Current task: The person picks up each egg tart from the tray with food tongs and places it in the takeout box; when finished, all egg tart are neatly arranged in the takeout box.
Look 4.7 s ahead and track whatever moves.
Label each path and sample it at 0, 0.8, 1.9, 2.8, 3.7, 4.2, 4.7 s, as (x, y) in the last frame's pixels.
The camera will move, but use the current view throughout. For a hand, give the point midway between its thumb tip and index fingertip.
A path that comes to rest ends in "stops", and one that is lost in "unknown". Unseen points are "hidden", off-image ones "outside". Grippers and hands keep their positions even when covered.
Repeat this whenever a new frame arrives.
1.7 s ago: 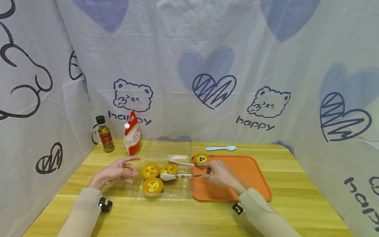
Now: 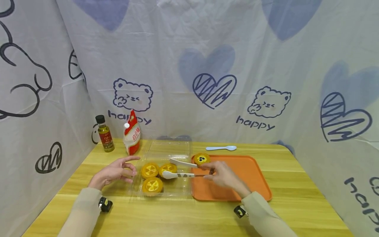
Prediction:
white-tipped metal food tongs: (191, 170) (193, 170) (215, 163) (221, 165) (222, 163) (219, 161) (209, 166)
egg tart with blueberries: (202, 159) (202, 159) (202, 159) (202, 159) (202, 156) (196, 152) (185, 158)
right hand: (200, 169) (201, 168) (221, 164) (226, 165) (225, 164) (223, 162) (216, 167)

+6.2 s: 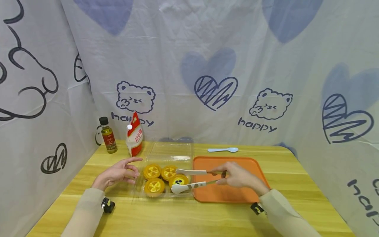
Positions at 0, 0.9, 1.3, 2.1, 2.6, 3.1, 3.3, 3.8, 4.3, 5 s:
white-tipped metal food tongs: (203, 178) (204, 178) (207, 177) (223, 170) (239, 169) (253, 168) (261, 169) (273, 168) (279, 169) (276, 173)
right hand: (209, 175) (211, 175) (213, 175) (229, 171) (243, 170) (255, 174) (262, 175) (271, 176) (278, 176) (275, 179)

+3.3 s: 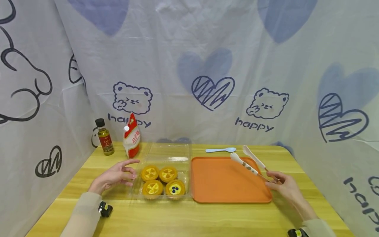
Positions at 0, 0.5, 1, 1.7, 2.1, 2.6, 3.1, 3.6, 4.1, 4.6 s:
white-tipped metal food tongs: (259, 169) (271, 168) (277, 168) (274, 172) stops
left hand: (139, 166) (140, 165) (139, 166) (140, 166) (139, 166) (140, 165) (140, 165) (140, 160) (144, 156) (144, 154)
right hand: (260, 174) (269, 176) (275, 175) (273, 178) (272, 179) (274, 179) (270, 173) (244, 170) (220, 169) (202, 166)

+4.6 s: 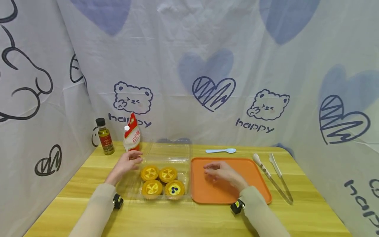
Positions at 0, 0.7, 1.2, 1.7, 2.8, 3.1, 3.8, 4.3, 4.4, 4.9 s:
left hand: (144, 154) (146, 152) (145, 151) (144, 149) (142, 150) (141, 152) (138, 159) (135, 171) (134, 173) (136, 175)
right hand: (202, 167) (191, 157) (190, 155) (190, 153) (192, 149) (192, 150) (190, 162) (189, 175) (189, 177) (189, 179)

